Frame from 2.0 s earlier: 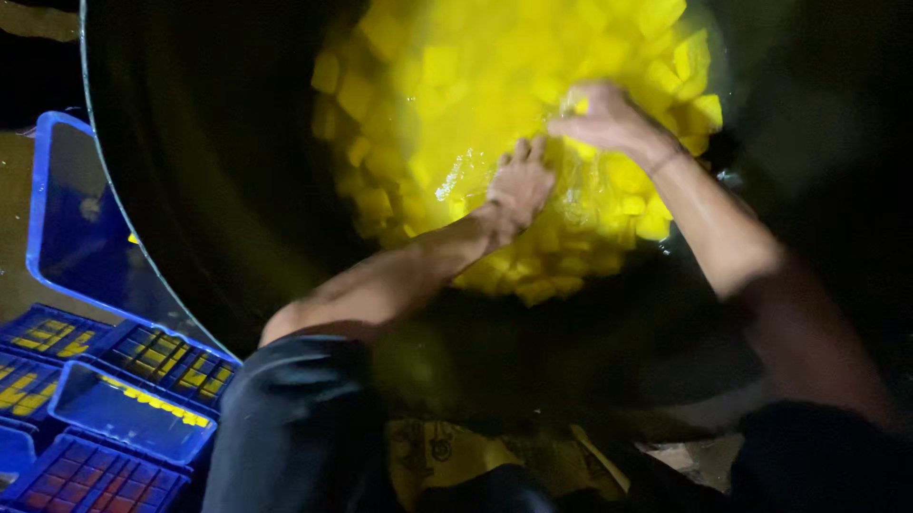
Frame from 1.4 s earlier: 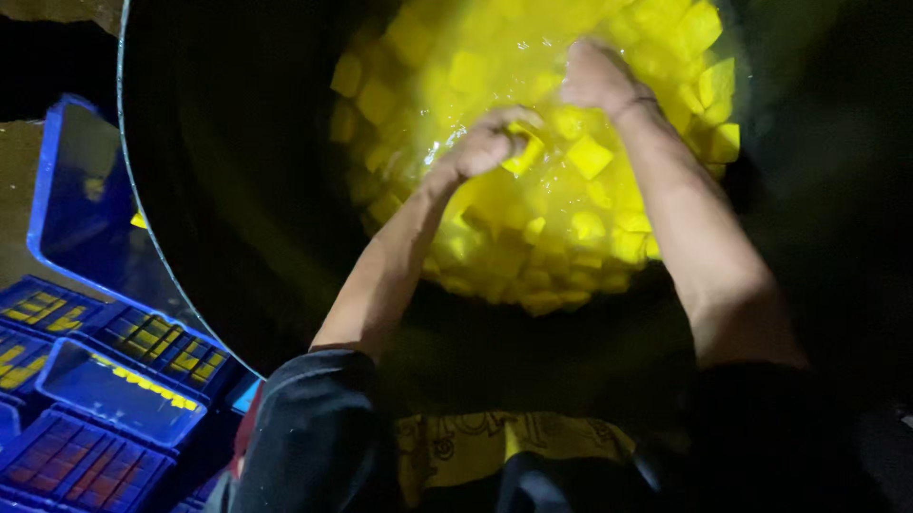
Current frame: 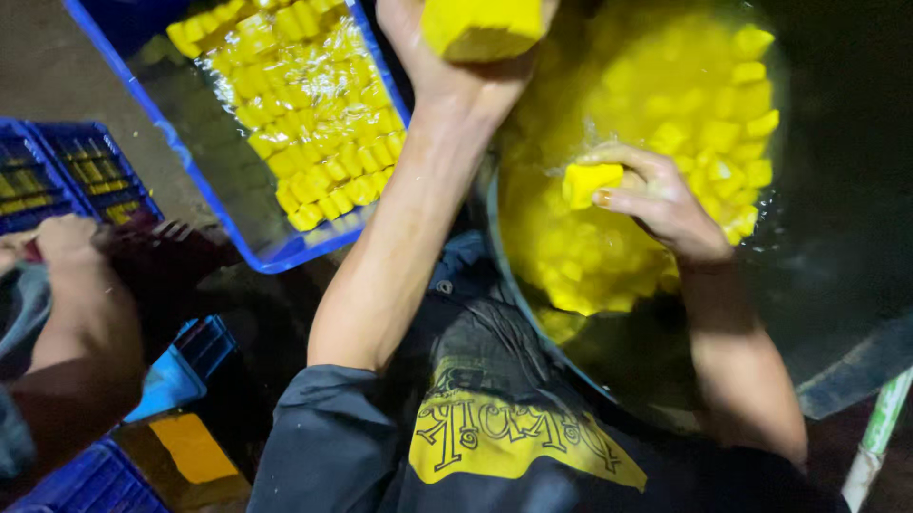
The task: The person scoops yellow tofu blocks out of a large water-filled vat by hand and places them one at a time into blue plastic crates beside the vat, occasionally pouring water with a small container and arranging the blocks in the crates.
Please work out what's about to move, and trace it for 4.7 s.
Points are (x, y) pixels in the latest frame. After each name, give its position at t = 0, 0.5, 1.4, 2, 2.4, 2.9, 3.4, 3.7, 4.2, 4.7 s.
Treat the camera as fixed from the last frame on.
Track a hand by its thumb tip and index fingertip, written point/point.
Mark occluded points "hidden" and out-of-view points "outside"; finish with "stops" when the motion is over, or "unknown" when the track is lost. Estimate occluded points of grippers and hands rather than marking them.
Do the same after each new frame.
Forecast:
stack of yellow tofu blocks: hidden (377, 183) (332, 177) hidden hidden hidden hidden hidden hidden hidden
handful of yellow tofu blocks: (591, 184) (328, 199) hidden hidden hidden hidden hidden hidden hidden hidden
stack of yellow tofu blocks: hidden hidden hidden hidden hidden hidden (591, 115) (622, 133) (569, 96) (476, 33)
right hand: (586, 204)/(581, 162) (331, 221)/(317, 132) (263, 135)/(270, 111) (607, 236)/(622, 213) (596, 211)/(620, 190) (633, 88)/(651, 86) (655, 106)/(658, 87) (636, 135)/(648, 121) (596, 159)/(610, 138) (576, 190)/(567, 154)

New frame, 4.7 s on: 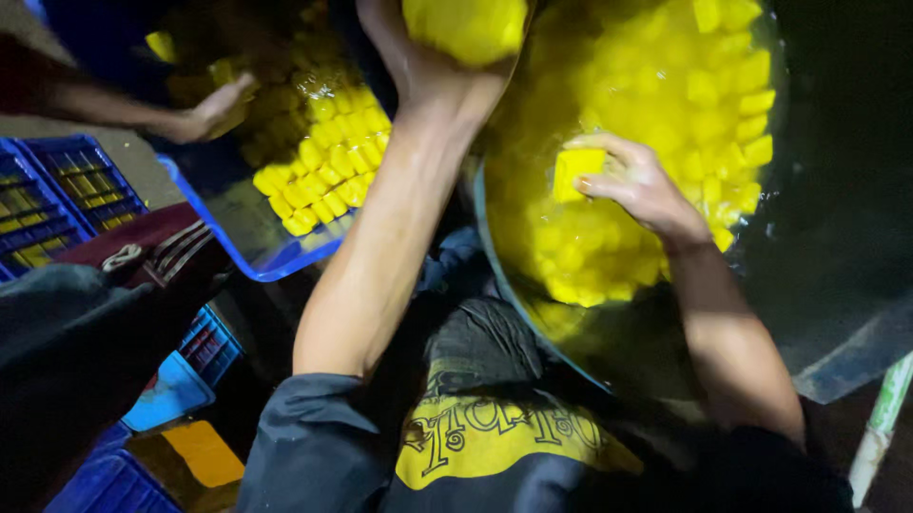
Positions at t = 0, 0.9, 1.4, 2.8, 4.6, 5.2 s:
stack of yellow tofu blocks: (464, 26) (302, 143) hidden hidden hidden hidden
handful of yellow tofu blocks: (579, 172) (313, 110) hidden hidden hidden hidden
stack of yellow tofu blocks: hidden hidden hidden hidden (440, 37) (313, 150)
handful of yellow tofu blocks: hidden hidden hidden hidden (565, 196) (301, 146)
left hand: outside (247, 137)/(289, 111) (355, 123)/(346, 120) (571, 149)/(575, 129) (395, 12)/outside (261, 127)/(317, 103)
right hand: (575, 182)/(563, 146) (286, 122)/(309, 86) (312, 143)/(320, 114) (628, 111)/(627, 105) (565, 225)/(555, 168) (277, 157)/(278, 131)

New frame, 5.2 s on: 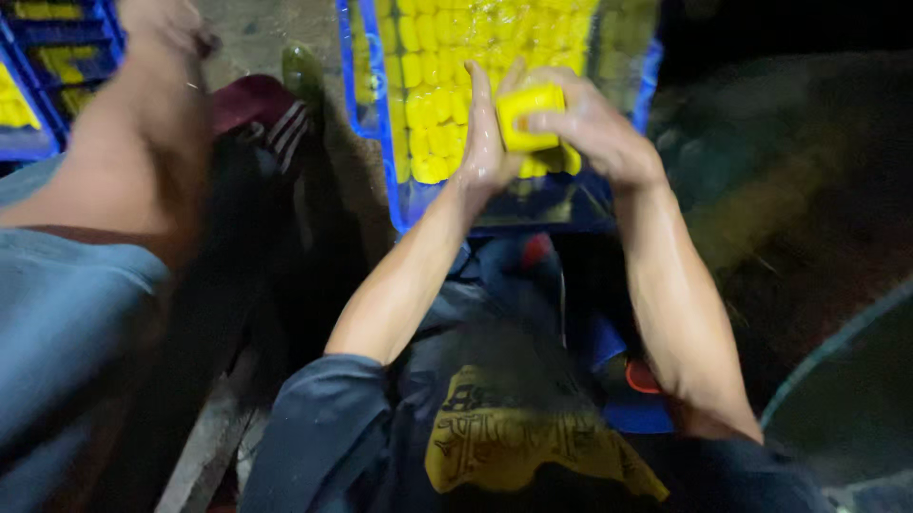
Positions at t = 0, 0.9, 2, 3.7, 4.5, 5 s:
stack of yellow tofu blocks: hidden hidden hidden (820, 95) (542, 47) (518, 55)
handful of yellow tofu blocks: hidden hidden hidden (822, 291) (563, 41) (543, 44)
left hand: (478, 62)/(529, 52) (588, 128)/(579, 83) (695, 235)/(693, 233) (859, 20)/(902, 1) (539, 7)/outside (497, 80)/(522, 14)
right hand: (514, 122)/(506, 82) (594, 280)/(596, 228) (791, 237)/(799, 243) (812, 302)/(815, 264) (539, 26)/(533, 11) (512, 24)/outside

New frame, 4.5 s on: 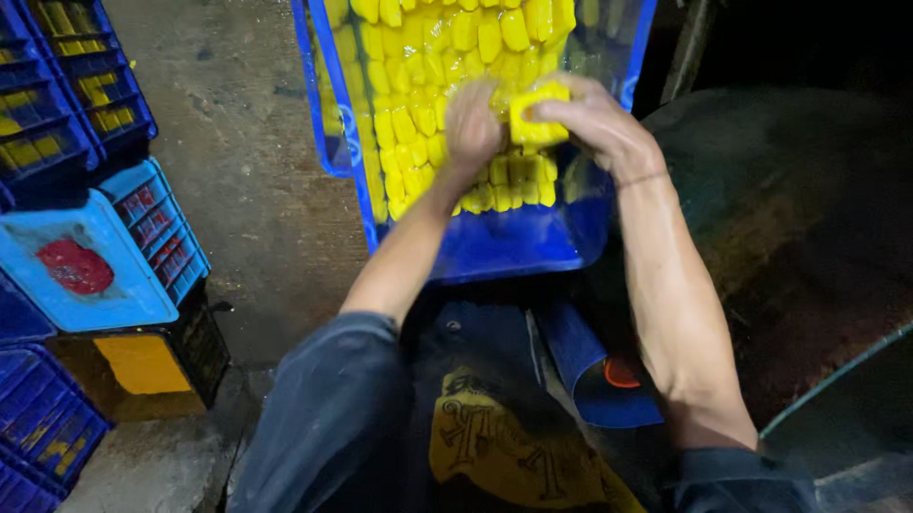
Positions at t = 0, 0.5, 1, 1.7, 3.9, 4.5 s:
stack of yellow tofu blocks: (519, 117) (492, 111) hidden hidden hidden hidden
handful of yellow tofu blocks: (541, 115) (518, 106) hidden hidden hidden hidden
stack of yellow tofu blocks: hidden hidden hidden hidden (825, 214) (509, 192)
handful of yellow tofu blocks: hidden hidden hidden hidden (781, 351) (517, 205)
left hand: (512, 75)/(508, 43) (471, 130)/(493, 66) (836, 333)/(881, 328) (572, 293)/(568, 289) (852, 156)/(896, 164) (460, 119)/(520, 112)
right hand: (516, 105)/(508, 83) (486, 87)/(488, 50) (805, 425)/(818, 387) (631, 302)/(640, 277) (771, 366)/(778, 327) (490, 217)/(485, 154)

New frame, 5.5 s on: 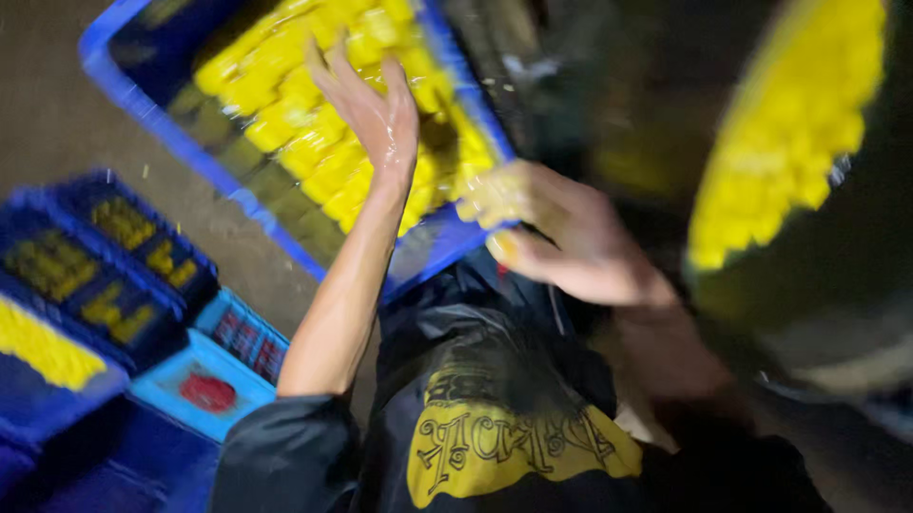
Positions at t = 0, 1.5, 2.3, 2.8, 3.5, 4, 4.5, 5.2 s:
stack of yellow tofu blocks: hidden hidden (732, 81) (663, 96) (522, 126) (385, 217) (384, 213) hidden
handful of yellow tofu blocks: hidden hidden hidden hidden (592, 262) (386, 221) hidden hidden
left hand: (395, 51)/(330, 23) (711, 157)/(717, 137) (729, 47)/(742, 39) unknown
right hand: (508, 246)/(488, 192) (789, 41)/(785, 32) (762, 88)/(767, 73) (674, 179)/(684, 156) (583, 283)/(588, 227) (366, 231)/(369, 207) (372, 213)/(374, 177) (696, 210)/(697, 175)

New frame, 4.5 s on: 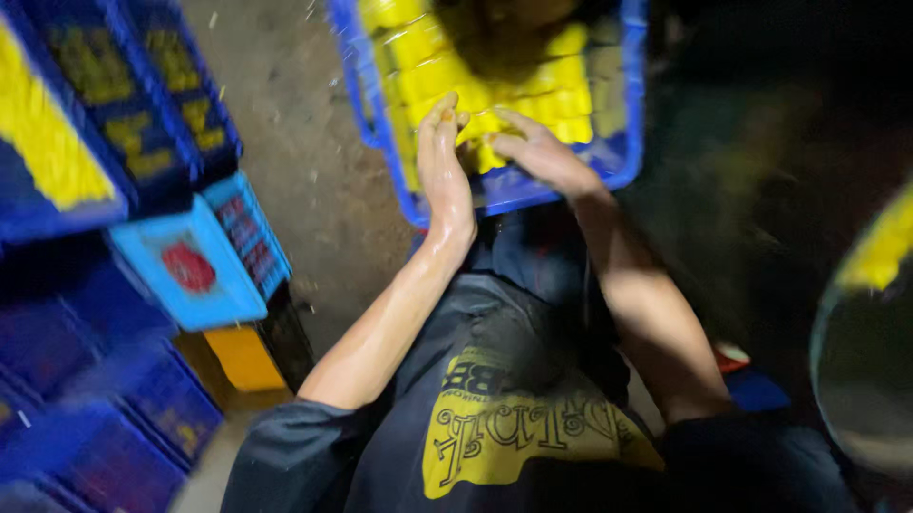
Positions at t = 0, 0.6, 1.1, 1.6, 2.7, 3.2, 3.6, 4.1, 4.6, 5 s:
stack of yellow tofu blocks: hidden hidden hidden hidden outside outside (899, 107) (715, 128) (558, 126) (572, 129)
handful of yellow tofu blocks: hidden hidden hidden hidden hidden hidden (843, 211) (760, 232) (574, 125) hidden
left hand: (439, 113)/(445, 91) (753, 229)/(740, 228) (619, 242)/(614, 240) (828, 98)/(845, 81) (892, 89)/(902, 95) outside unknown
right hand: (476, 131)/(484, 101) (769, 262)/(784, 228) (764, 236)/(753, 217) unknown

